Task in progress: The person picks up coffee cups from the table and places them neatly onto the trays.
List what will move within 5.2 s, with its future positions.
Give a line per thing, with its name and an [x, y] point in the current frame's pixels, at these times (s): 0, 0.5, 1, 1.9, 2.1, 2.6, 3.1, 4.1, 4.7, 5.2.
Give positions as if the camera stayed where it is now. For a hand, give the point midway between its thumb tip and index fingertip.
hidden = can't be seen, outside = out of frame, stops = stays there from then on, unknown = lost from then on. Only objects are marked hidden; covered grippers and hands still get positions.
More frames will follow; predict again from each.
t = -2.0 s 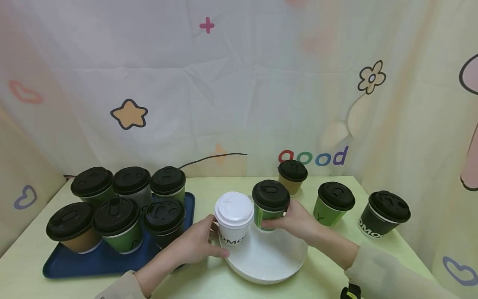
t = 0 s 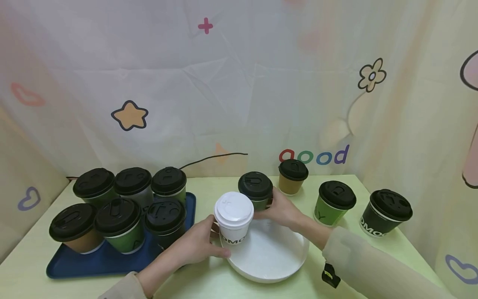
black coffee cup with white lettering: [385, 213] [385, 213] [385, 213] [385, 213] [385, 213] [385, 213] [385, 212] [371, 221] [333, 221] [303, 216]
right hand: [254, 198] [272, 202] [298, 207] [360, 199] [376, 194] [384, 200] [379, 203] [354, 213] [329, 213] [300, 211]

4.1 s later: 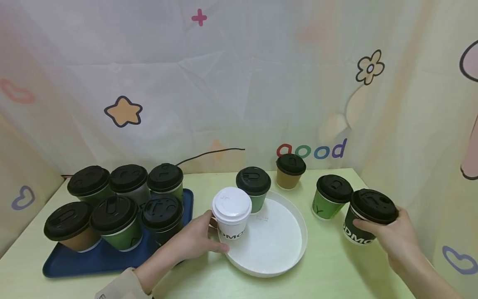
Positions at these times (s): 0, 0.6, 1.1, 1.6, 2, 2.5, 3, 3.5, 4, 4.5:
black coffee cup with white lettering: [369, 216] [330, 216] [300, 212] [287, 206] [286, 201] [283, 197] [278, 195] stops
right hand: [351, 207] [327, 208] [298, 206] [286, 200] [286, 194] [285, 191] [281, 189] [297, 186] [326, 189] [332, 187]

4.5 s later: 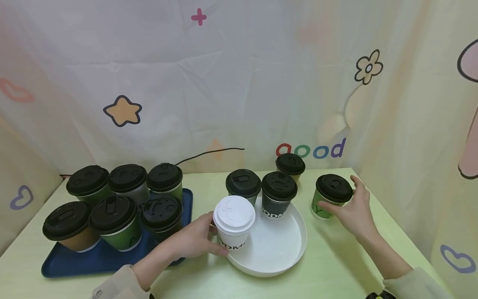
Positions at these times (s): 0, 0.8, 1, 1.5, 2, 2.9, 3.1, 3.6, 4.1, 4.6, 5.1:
green coffee cup with black lid: [243, 187] [243, 187] [243, 187] [243, 187] [243, 187] [243, 187] [243, 187] [236, 197] [231, 205] [230, 207] [230, 212]
black coffee cup with white lettering: [278, 195] [278, 195] [278, 195] [278, 195] [278, 195] [278, 195] [278, 195] [267, 190] [259, 187] [255, 187] [252, 188]
green coffee cup with black lid: [330, 196] [330, 199] [329, 199] [320, 200] [302, 220] [298, 218] [298, 216] [296, 211] [291, 203] [289, 202] [286, 199]
white coffee cup with white lid: [235, 223] [235, 223] [235, 223] [235, 223] [235, 223] [235, 223] [235, 223] [244, 235] [251, 238] [255, 240] [260, 241]
right hand: [331, 186] [329, 188] [328, 188] [318, 189] [299, 208] [294, 209] [294, 207] [295, 201] [292, 195] [301, 192] [304, 178]

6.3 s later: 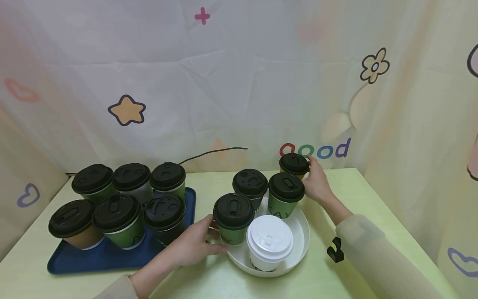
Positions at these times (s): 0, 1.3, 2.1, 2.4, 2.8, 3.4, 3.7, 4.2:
brown coffee cup with black lid: [294, 166] [315, 185] [322, 204] [317, 217] [309, 222] [307, 224] [305, 223] [301, 226]
right hand: [298, 165] [314, 178] [320, 196] [315, 209] [307, 216] [303, 219] [302, 219] [297, 222]

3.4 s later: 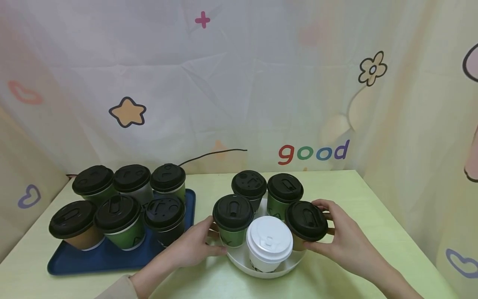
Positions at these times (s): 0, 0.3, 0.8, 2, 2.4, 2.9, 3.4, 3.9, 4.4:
green coffee cup with black lid: [233, 220] [233, 220] [233, 220] [238, 218] [248, 215] [258, 210] [264, 204] [272, 202] [272, 202]
black coffee cup with white lettering: [249, 190] [249, 190] [249, 190] [255, 188] [265, 187] [275, 184] [281, 180] [288, 178] [288, 177]
green coffee cup with black lid: [284, 195] [284, 195] [284, 195] [290, 194] [299, 191] [308, 190] [314, 187] [320, 184] [321, 185]
brown coffee cup with black lid: [305, 225] [304, 224] [300, 227] [303, 227] [313, 226] [322, 222] [327, 218] [334, 217] [334, 216]
white coffee cup with white lid: [269, 243] [269, 243] [269, 243] [273, 243] [282, 240] [292, 235] [297, 228] [305, 225] [305, 225]
round white tray: [265, 235] [265, 235] [265, 235] [270, 233] [278, 231] [286, 227] [293, 222] [299, 220] [299, 220]
left hand: [228, 232] [229, 231] [229, 231] [235, 228] [243, 226] [252, 220] [257, 214] [264, 211] unknown
right hand: [302, 220] [301, 220] [296, 223] [303, 236] [312, 235] [319, 231] [323, 228] [331, 226] unknown

